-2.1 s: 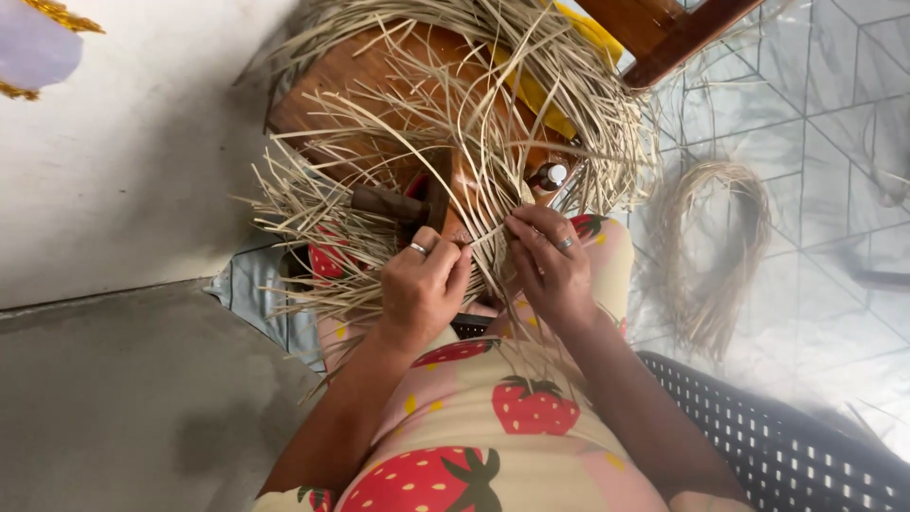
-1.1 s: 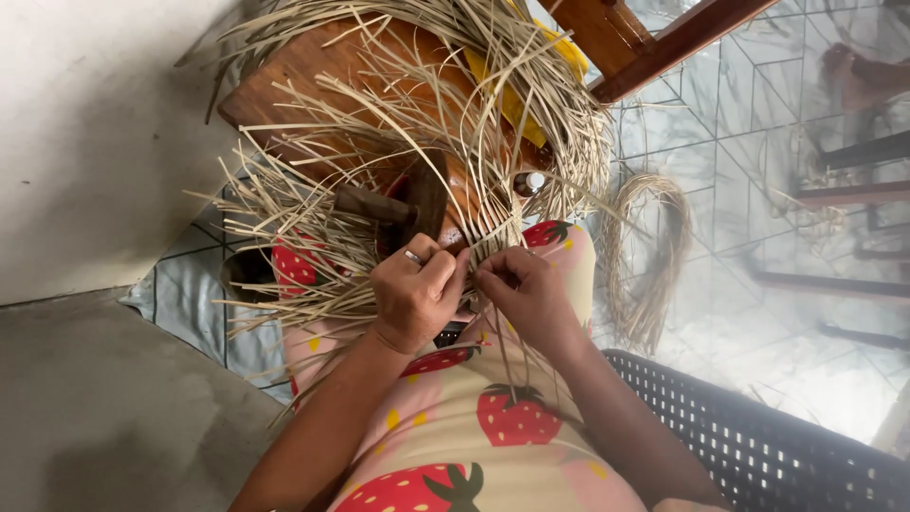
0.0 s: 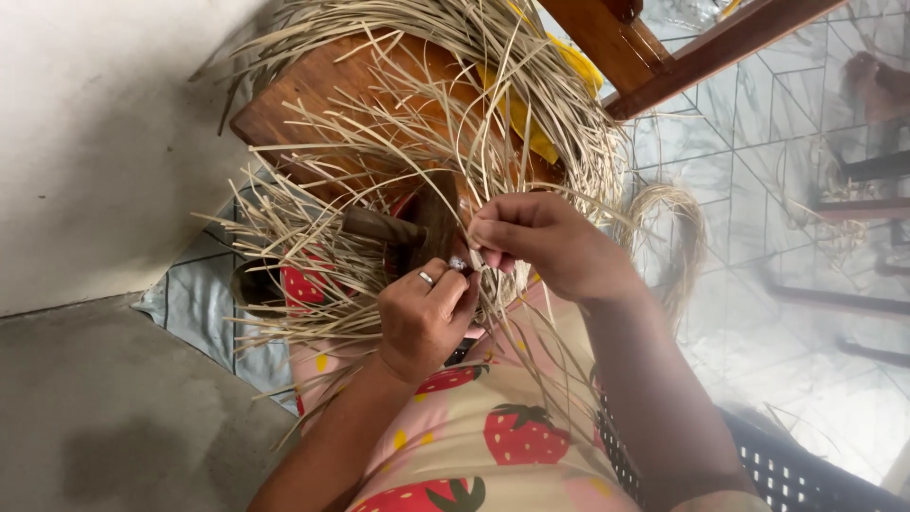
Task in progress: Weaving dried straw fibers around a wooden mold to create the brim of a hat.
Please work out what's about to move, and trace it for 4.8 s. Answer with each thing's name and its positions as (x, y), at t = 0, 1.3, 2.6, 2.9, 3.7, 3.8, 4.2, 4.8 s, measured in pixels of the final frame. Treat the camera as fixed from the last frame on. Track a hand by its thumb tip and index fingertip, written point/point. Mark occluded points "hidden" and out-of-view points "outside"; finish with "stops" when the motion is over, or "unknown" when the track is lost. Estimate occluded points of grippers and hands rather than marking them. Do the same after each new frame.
left hand: (475, 275)/(459, 298) (472, 274)/(462, 291) (483, 269)/(463, 264) (484, 269)/(460, 280) (484, 270)/(463, 285) (484, 270)/(463, 285) (484, 267)/(465, 281) (477, 263)/(464, 276)
right hand: (479, 227)/(473, 246) (502, 304)/(505, 305) (509, 295)/(508, 288) (506, 315)/(509, 318) (500, 294)/(499, 308) (503, 300)/(504, 301) (501, 287)/(506, 278) (497, 264)/(491, 266)

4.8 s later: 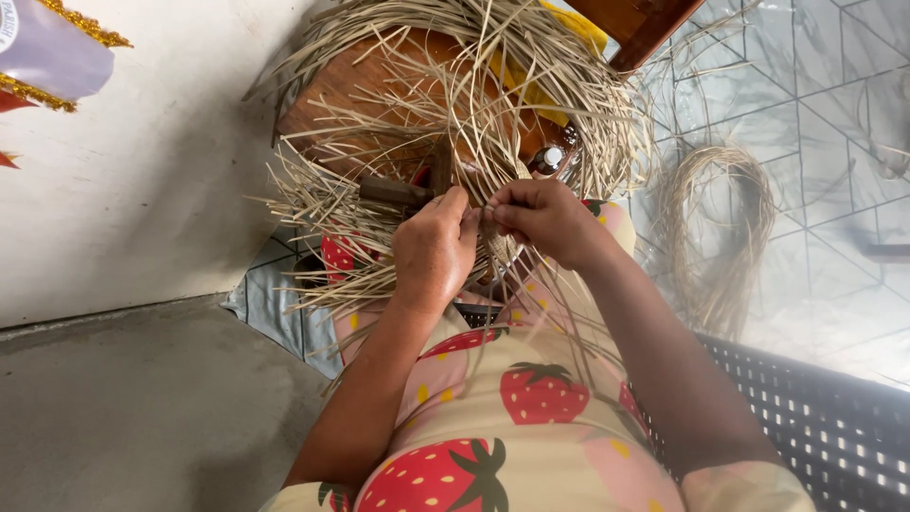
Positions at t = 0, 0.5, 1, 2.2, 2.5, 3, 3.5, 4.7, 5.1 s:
partly woven straw hat: (500, 228) (500, 217) (499, 216) (507, 200) (503, 205) (499, 222) (499, 215) (507, 209) (503, 206)
wooden hat mold with handle: (442, 175) (440, 173) (439, 176) (455, 184) (450, 181) (448, 188) (448, 183) (451, 192) (444, 190)
left hand: (477, 213)/(464, 224) (482, 214)/(465, 224) (478, 217)/(462, 231) (486, 218)/(450, 180) (484, 205)/(448, 149) (493, 214)/(456, 148) (487, 209)/(460, 142) (491, 213)/(463, 145) (495, 207)/(470, 149)
right hand: (497, 213)/(492, 215) (486, 161)/(480, 171) (474, 197)/(475, 188) (500, 245)/(504, 238) (513, 220)/(506, 231) (485, 184)/(480, 193) (479, 191)/(479, 179) (526, 229)/(534, 216) (508, 245)/(504, 243)

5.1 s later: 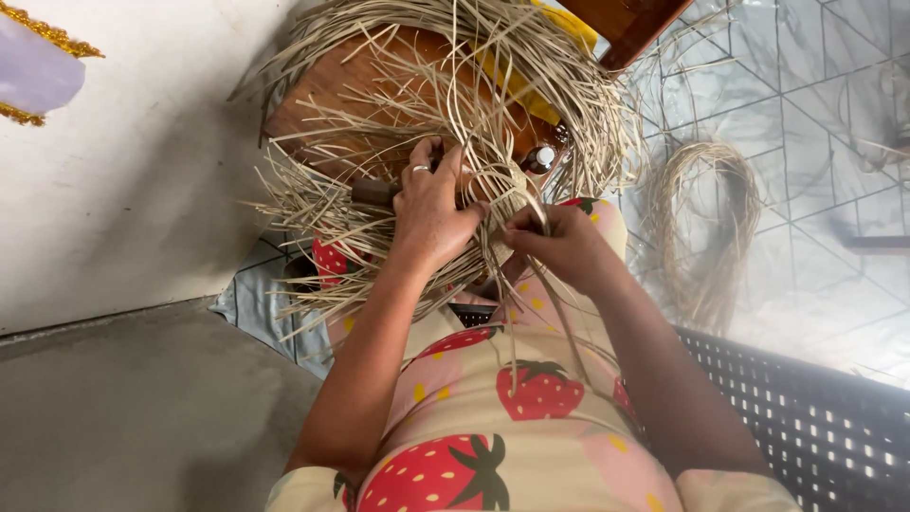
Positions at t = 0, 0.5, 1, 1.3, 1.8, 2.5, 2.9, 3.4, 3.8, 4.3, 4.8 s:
left hand: (490, 207)/(463, 149) (488, 204)/(460, 141) (489, 207)/(474, 154) (486, 204)/(462, 139) (491, 210)/(470, 146) (494, 203)/(473, 157) (490, 203)/(471, 158) (496, 201)/(479, 156) (493, 203)/(478, 154) (500, 202)/(491, 152) (498, 209)/(463, 130)
right hand: (504, 245)/(500, 243) (485, 168)/(481, 173) (504, 127)/(513, 129) (472, 180)/(476, 167) (521, 226)/(529, 227) (494, 224)/(501, 214) (501, 222)/(502, 208) (533, 230)/(523, 220) (512, 192)/(512, 197) (515, 137)/(517, 127) (476, 176)/(484, 166)

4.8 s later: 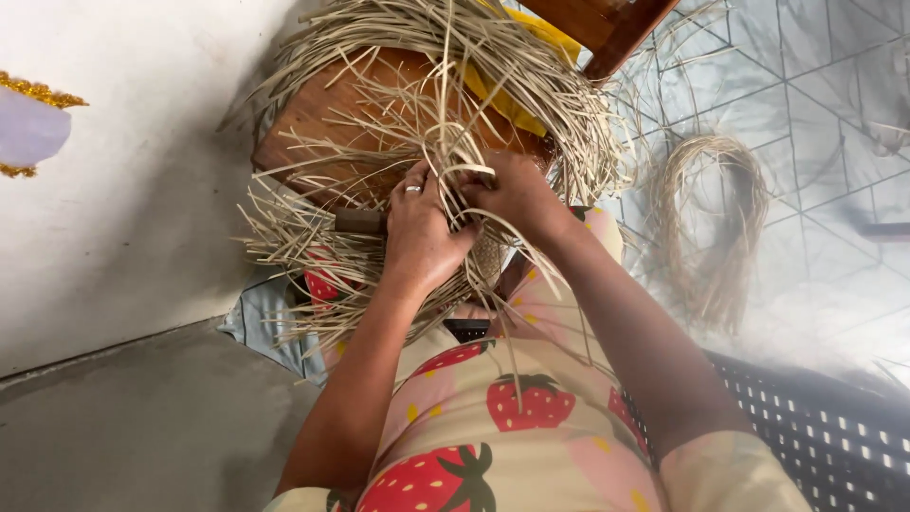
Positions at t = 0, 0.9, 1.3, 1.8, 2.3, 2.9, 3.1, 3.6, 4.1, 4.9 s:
left hand: (482, 232)/(443, 155) (478, 224)/(447, 158) (480, 223)/(461, 180) (483, 226)/(465, 168) (483, 221)/(456, 147) (482, 226)/(451, 159) (485, 225)/(447, 154) (481, 223)/(461, 164) (488, 201)/(465, 166) (490, 226)/(457, 129)
right hand: (459, 200)/(467, 189) (483, 249)/(496, 244) (493, 208)/(494, 206) (497, 173)/(506, 167) (469, 206)/(482, 199) (508, 243)/(511, 246) (516, 204)/(522, 203) (498, 224)/(508, 237) (470, 193)/(479, 199) (455, 192)/(455, 194)

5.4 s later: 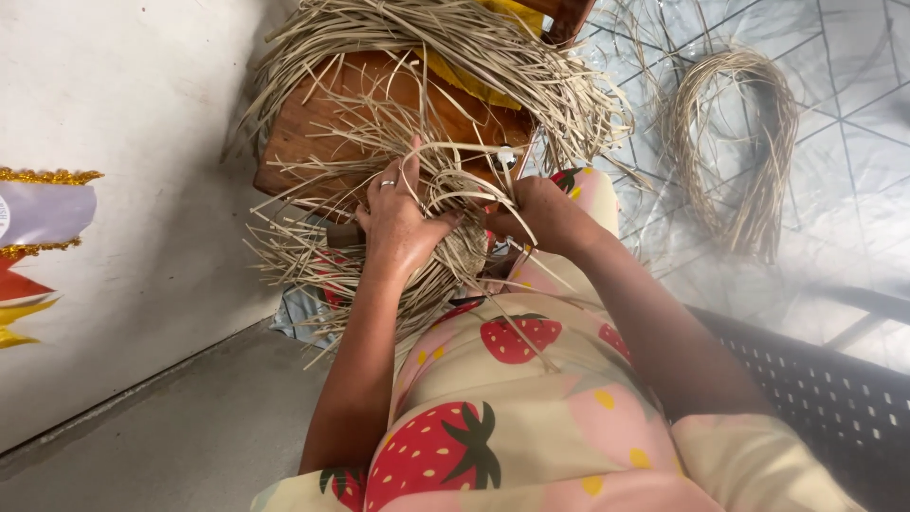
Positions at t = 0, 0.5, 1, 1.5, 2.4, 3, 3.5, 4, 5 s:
left hand: (461, 219)/(413, 139) (466, 207)/(412, 134) (462, 212)/(414, 140) (458, 208)/(426, 167) (421, 198)/(382, 128) (472, 217)/(413, 124) (465, 214)/(408, 120) (466, 216)/(463, 183) (487, 300)/(482, 316)
right hand: (492, 229)/(502, 239) (480, 190)/(492, 186) (458, 196)/(465, 191) (429, 187)/(429, 170) (409, 182)/(410, 184) (442, 197)/(426, 181) (497, 223)/(511, 222) (534, 244)/(535, 250) (500, 284)/(498, 204)

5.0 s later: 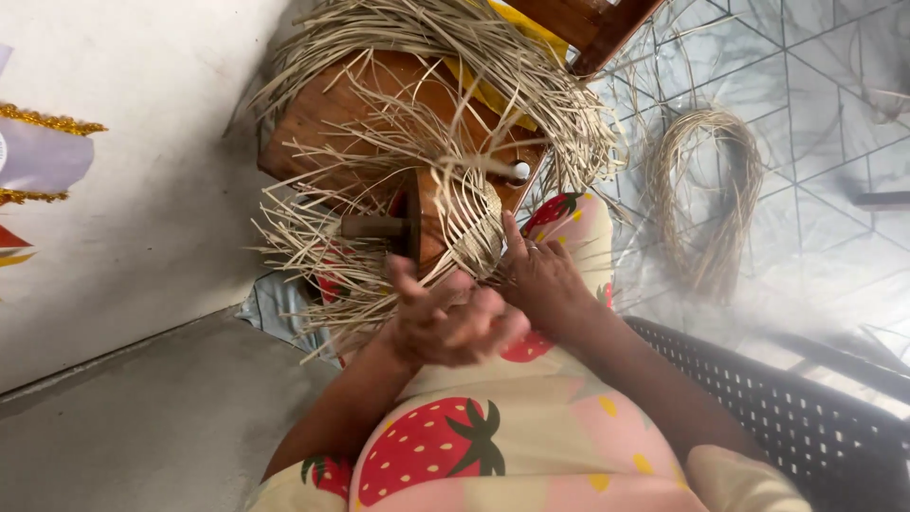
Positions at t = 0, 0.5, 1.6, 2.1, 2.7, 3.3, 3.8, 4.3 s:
partly woven straw hat: (476, 225) (477, 214) (471, 216) (467, 209) (479, 219) (466, 205) (463, 231) (458, 233)
wooden hat mold with handle: (422, 223) (421, 222) (419, 222) (413, 227) (417, 209) (412, 215) (414, 209) (405, 214)
left hand: (510, 299)/(501, 315) (521, 287)/(524, 242) (524, 295)/(517, 254) (522, 285)/(502, 231) (466, 239)/(463, 231) (473, 233)/(470, 232) (448, 245)/(435, 253) (440, 253)/(423, 269)
right hand: (499, 291)/(510, 214) (499, 200)/(489, 190) (490, 206)/(495, 204) (475, 204)/(486, 207) (407, 391)/(383, 372) (493, 226)/(486, 207) (479, 240)/(476, 219) (479, 232)/(466, 219)

